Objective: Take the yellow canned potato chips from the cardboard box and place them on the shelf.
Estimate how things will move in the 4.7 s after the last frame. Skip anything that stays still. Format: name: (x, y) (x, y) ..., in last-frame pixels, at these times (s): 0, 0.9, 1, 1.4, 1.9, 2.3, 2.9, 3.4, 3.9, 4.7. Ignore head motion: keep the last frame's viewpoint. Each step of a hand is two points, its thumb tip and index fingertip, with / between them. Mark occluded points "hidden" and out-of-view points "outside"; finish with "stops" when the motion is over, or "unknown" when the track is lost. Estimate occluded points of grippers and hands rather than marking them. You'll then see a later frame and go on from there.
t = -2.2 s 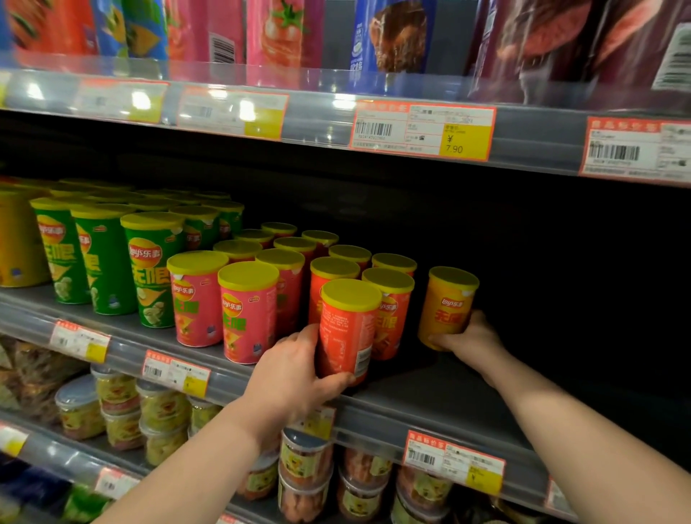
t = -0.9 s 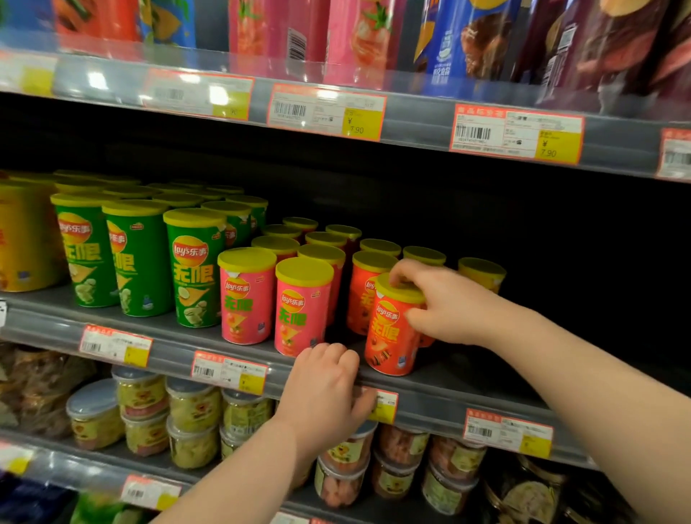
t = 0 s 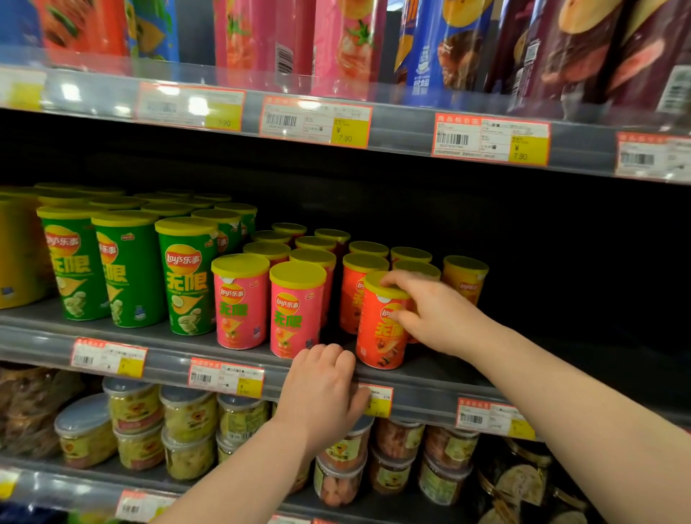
left hand: (366, 387)/(345, 384) (328, 516)/(321, 476) outside/(326, 463) outside outside outside unknown
right hand: (386, 306)/(375, 270) (355, 497)/(360, 451) (352, 517)/(356, 463) outside outside outside unknown

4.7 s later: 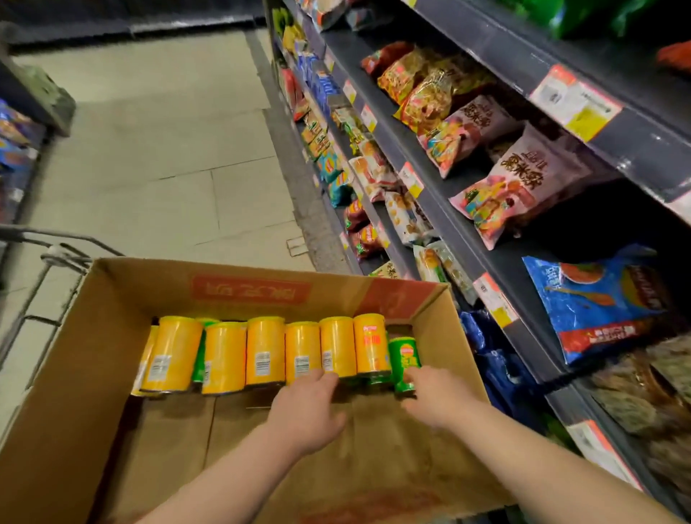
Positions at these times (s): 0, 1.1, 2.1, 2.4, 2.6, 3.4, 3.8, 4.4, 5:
yellow chip can: (371, 346) (394, 355) (421, 383) (434, 392) (449, 406) outside outside hidden hidden
yellow chip can: (338, 346) (341, 333) (372, 366) (378, 385) (389, 396) outside outside hidden hidden
left hand: (350, 406)/(341, 371) (364, 353)/(332, 314) (387, 377)/(359, 365) (404, 400)/(373, 386) (411, 413)/(382, 393) outside outside unknown
right hand: (401, 397)/(403, 377) (386, 366)/(405, 362) (411, 394)/(431, 381) (421, 406)/(439, 394) (436, 419)/(455, 405) outside outside unknown

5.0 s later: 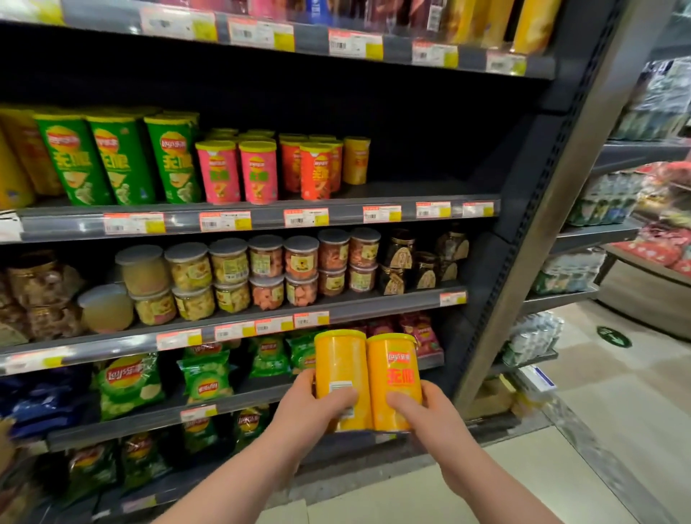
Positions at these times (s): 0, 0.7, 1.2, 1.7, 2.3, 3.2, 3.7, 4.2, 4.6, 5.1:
yellow chip can: (394, 381) (431, 257) (410, 176) (389, 161) (383, 159) (395, 130) stops
yellow chip can: (343, 380) (392, 255) (365, 207) (358, 185) (370, 164) (370, 167) (371, 164) (365, 163) (359, 161) (358, 158)
left hand: (357, 382)/(337, 366) (402, 254)/(385, 247) (377, 208)/(361, 204) (367, 189)/(350, 181) (381, 170)/(358, 164) (375, 211)/(361, 209) stops
right hand: (384, 391)/(395, 386) (423, 262)/(429, 260) (402, 184)/(413, 178) (379, 176)/(387, 162) (379, 164)/(392, 147) (368, 172)/(366, 136) (372, 163)/(360, 138) (367, 167)/(356, 139) (360, 166)/(351, 136) (361, 162)/(350, 131)

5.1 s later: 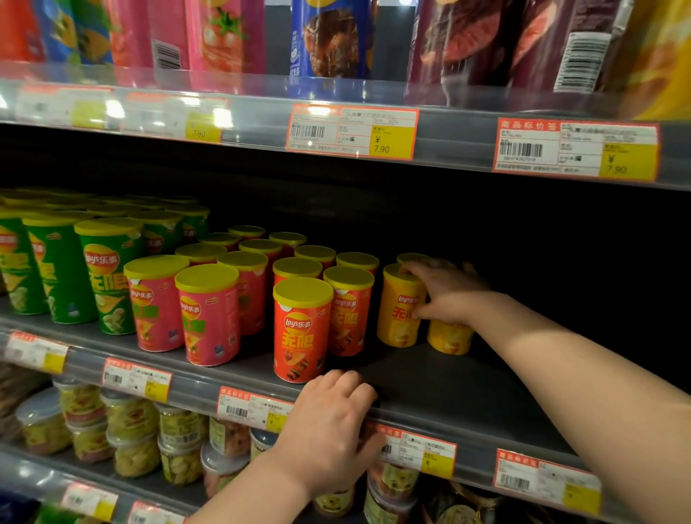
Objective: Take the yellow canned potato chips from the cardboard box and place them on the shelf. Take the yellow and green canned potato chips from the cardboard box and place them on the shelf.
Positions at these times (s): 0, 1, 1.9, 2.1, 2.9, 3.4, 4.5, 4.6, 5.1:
yellow chip can: (450, 327) (453, 305) (459, 331) (459, 331) hidden hidden hidden hidden hidden
left hand: (387, 443)/(375, 411) (389, 431)/(373, 394) outside outside unknown
right hand: (408, 313)/(402, 256) (455, 307)/(453, 261) outside/(269, 510) outside outside outside outside outside outside

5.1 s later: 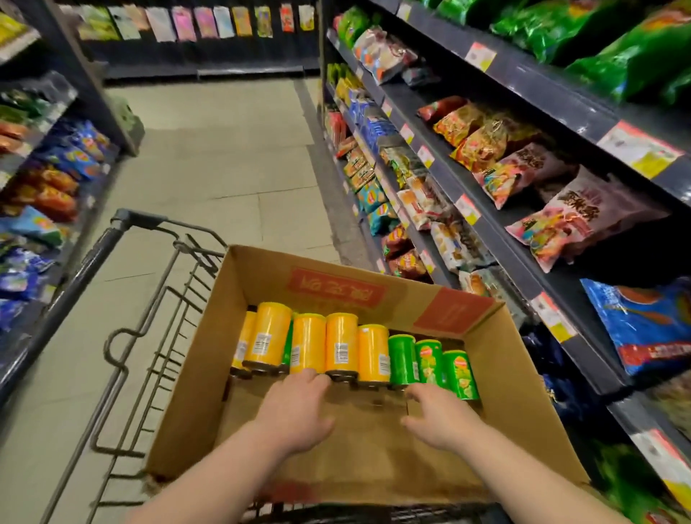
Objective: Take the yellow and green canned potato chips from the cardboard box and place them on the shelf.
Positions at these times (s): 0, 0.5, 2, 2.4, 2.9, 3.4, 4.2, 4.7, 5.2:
yellow chip can: (374, 354) (374, 352) (420, 369) (429, 398) outside outside hidden hidden hidden
yellow chip can: (342, 345) (342, 345) (362, 351) (369, 377) (434, 504) outside hidden hidden hidden
left hand: (342, 411)/(334, 372) (352, 362)/(338, 336) (380, 363)/(347, 337) (384, 392)/(358, 352) outside/(438, 449) outside unknown
right hand: (399, 416)/(401, 390) (370, 363)/(387, 346) (412, 375)/(428, 365) (415, 407)/(441, 393) outside outside unknown

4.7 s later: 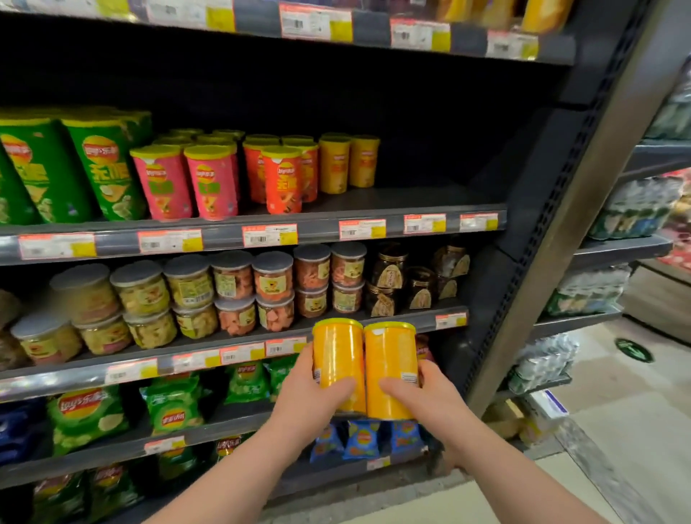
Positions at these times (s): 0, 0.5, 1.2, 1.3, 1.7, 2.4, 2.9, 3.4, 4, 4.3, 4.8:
yellow chip can: (391, 370) (406, 247) (373, 179) (368, 178) (367, 179) (371, 176) (373, 166) stops
yellow chip can: (339, 365) (360, 233) (356, 172) (359, 168) (360, 162) (357, 162) (362, 158) (360, 175) (349, 173) stops
left hand: (355, 374)/(333, 339) (370, 243)/(349, 214) (367, 187)/(332, 166) (366, 186)/(333, 165) (367, 181)/(330, 157) (361, 181)/(329, 159) (371, 175)/(339, 149) (371, 215)/(354, 211) (361, 224)/(349, 222) (361, 224)/(347, 222) (355, 225)/(342, 197)
right hand: (378, 373)/(397, 361) (394, 242)/(409, 232) (363, 182)/(386, 163) (364, 185)/(379, 165) (363, 188)/(377, 166) (365, 188)/(377, 169) (372, 165)/(375, 161) (348, 191)/(363, 169) (338, 195)/(352, 176) (337, 197)/(351, 178) (342, 195)/(353, 178)

